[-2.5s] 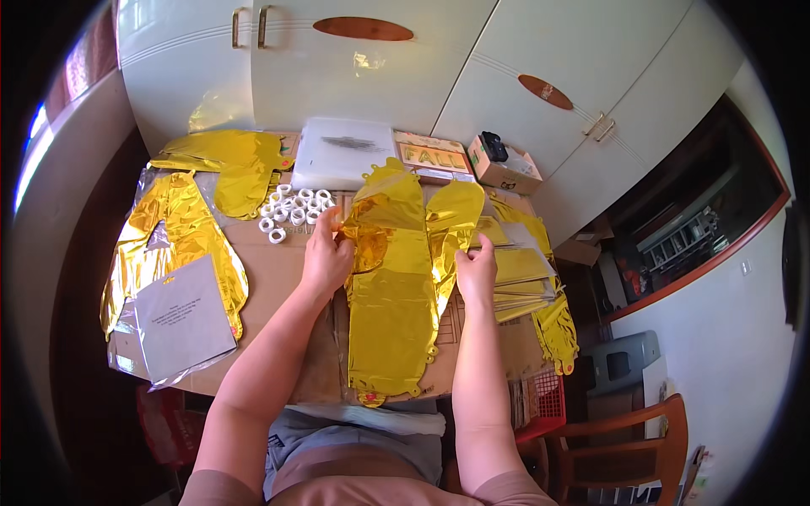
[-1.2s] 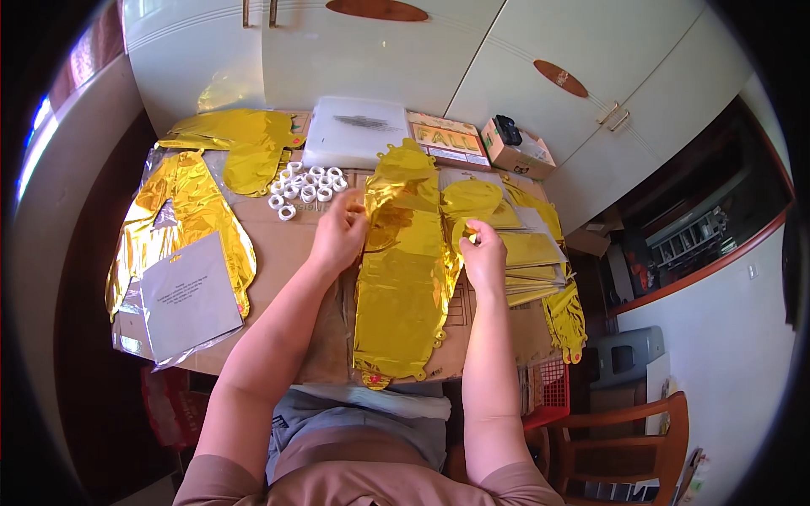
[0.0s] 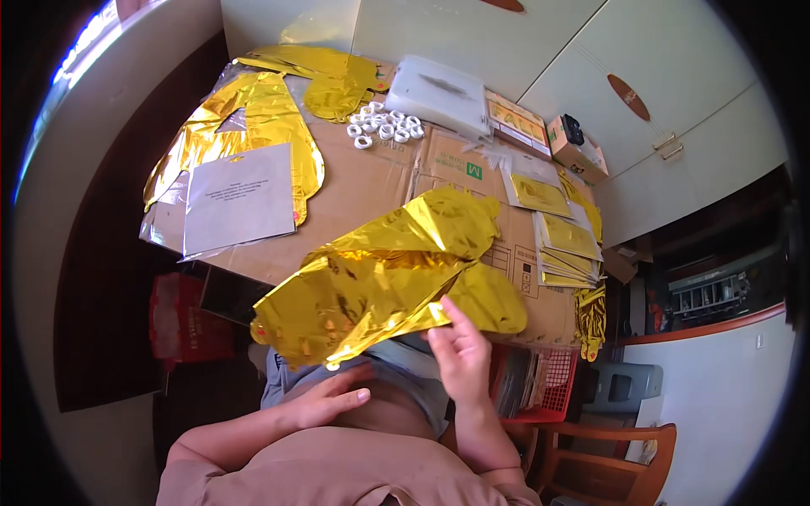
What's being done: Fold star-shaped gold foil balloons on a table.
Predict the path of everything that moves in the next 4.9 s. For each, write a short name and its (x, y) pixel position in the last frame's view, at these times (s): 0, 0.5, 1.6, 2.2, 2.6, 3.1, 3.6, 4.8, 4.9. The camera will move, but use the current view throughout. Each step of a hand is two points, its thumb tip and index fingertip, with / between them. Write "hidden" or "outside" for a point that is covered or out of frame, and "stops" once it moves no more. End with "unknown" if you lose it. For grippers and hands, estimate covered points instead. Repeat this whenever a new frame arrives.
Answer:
gold foil balloon stack: (386, 278) (360, 292) (463, 193) (466, 221) (469, 220) (484, 222) (502, 225) (490, 231) (492, 230)
left hand: (370, 393)/(370, 366) (321, 329)/(326, 326) (442, 146)/(430, 137) (414, 223)/(406, 179) (396, 246)/(385, 201) (445, 223)/(441, 186) (472, 281)/(472, 215) (440, 269)/(471, 233) (443, 268)/(478, 232)
right hand: (429, 331)/(443, 298) (426, 242)/(429, 220) (502, 238)/(514, 231) (495, 264)/(515, 244) (461, 275)/(486, 256) (518, 256)/(514, 262) (566, 286)/(563, 275) (504, 262)/(509, 252) (507, 262)/(512, 248)

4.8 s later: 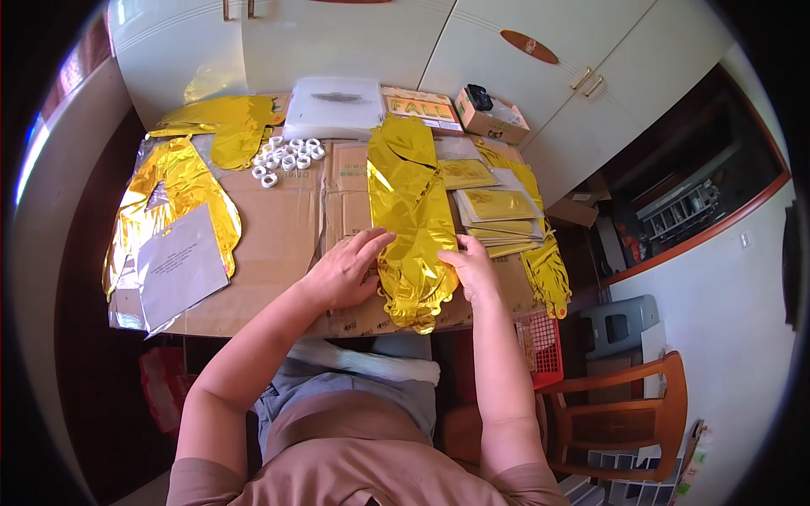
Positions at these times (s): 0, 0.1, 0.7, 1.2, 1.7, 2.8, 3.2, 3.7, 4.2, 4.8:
gold foil balloon stack: (413, 225) (413, 223) (430, 140) (419, 125) (420, 129) (417, 122) (407, 124) (405, 126) (393, 207) (387, 232)
left hand: (372, 277)/(389, 234) (374, 274)/(394, 231) (414, 119)/(409, 120) (400, 96)/(393, 100) (398, 106)/(393, 106) (409, 93)/(394, 92) (398, 93)/(388, 92) (396, 96)/(385, 96) (370, 250)/(386, 238) (353, 231)/(361, 215)
right hand: (438, 250)/(443, 238) (440, 249)/(444, 233) (478, 216)/(474, 211) (449, 249)/(449, 239) (449, 251)/(446, 243) (456, 255)/(452, 248) (453, 255)/(449, 248) (452, 256)/(448, 249) (459, 251)/(454, 245) (420, 226)/(414, 205)

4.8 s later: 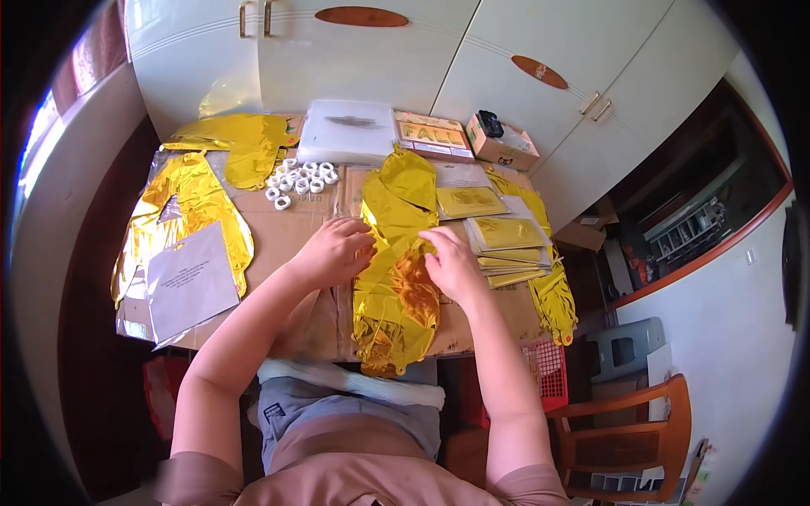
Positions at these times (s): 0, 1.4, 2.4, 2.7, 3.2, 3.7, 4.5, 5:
right hand: (430, 254)/(424, 233) (420, 250)/(430, 227) (412, 251)/(424, 227) (418, 270)/(428, 247) (416, 270)/(426, 246) (379, 288)/(384, 260) (423, 274)/(427, 255) (418, 277)/(423, 258)

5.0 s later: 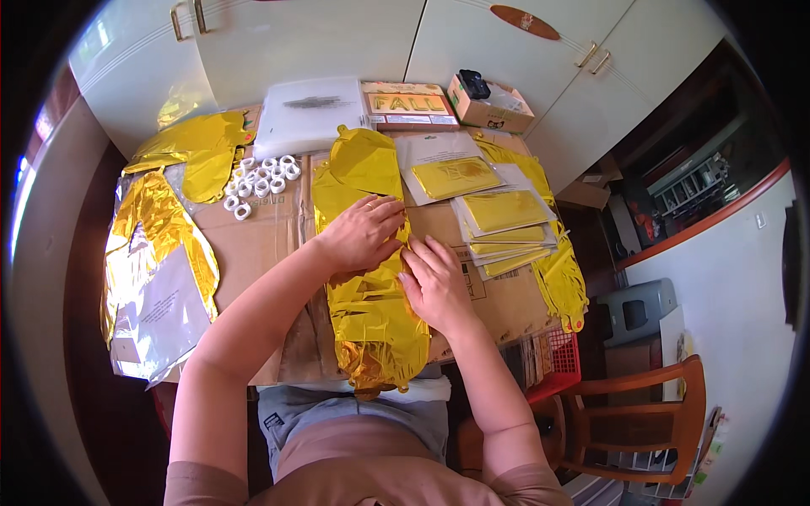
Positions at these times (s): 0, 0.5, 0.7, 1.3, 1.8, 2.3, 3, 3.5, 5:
left hand: (396, 243)/(402, 220) (396, 240)/(405, 208) (396, 241)/(405, 206) (396, 242)/(404, 206) (392, 240)/(401, 209) (386, 226)/(396, 206) (391, 234)/(405, 209) stops

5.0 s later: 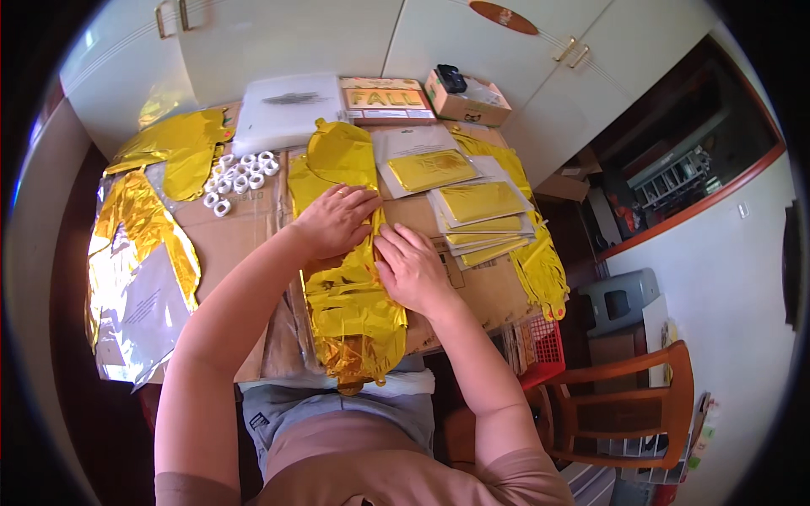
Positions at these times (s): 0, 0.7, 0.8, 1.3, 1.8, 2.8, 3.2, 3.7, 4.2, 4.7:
left hand: (366, 227)/(378, 197) (370, 221)/(378, 200) (375, 229)/(384, 209) (374, 231)/(383, 208) (373, 230)/(380, 206) (375, 229)/(382, 204) (375, 230)/(384, 203) (375, 230)/(382, 206) (375, 232)/(382, 203) (363, 229)/(354, 207)
right hand: (380, 264)/(380, 238) (383, 264)/(380, 238) (382, 265)/(380, 237) (381, 264)/(380, 236) (402, 285)/(391, 269) (421, 335)/(408, 319) (390, 251)/(391, 225) (402, 316)/(403, 284) (410, 342)/(408, 313) (407, 336)/(407, 313)

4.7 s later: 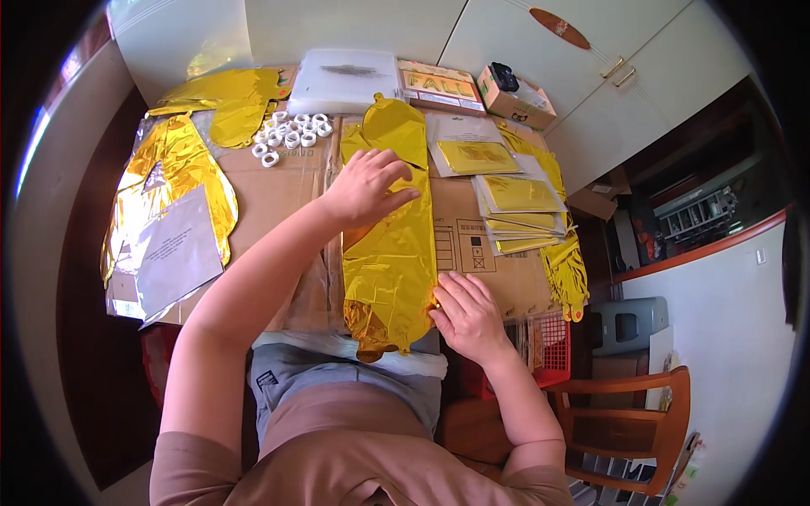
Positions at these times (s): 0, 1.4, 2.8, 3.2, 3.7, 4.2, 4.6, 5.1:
gold foil balloon stack: (389, 230) (388, 256) (391, 225) (390, 212) stops
left hand: (409, 201)/(403, 178) (346, 327)/(370, 287) (348, 283)/(355, 259) (350, 268)/(345, 231) (342, 276)/(336, 229) (341, 277)/(336, 231) (377, 274)/(381, 238) (402, 293)/(401, 240)
right hand: (434, 311)/(438, 288) (435, 324)/(426, 314) (435, 283)/(443, 280) (433, 278)/(443, 280) stops

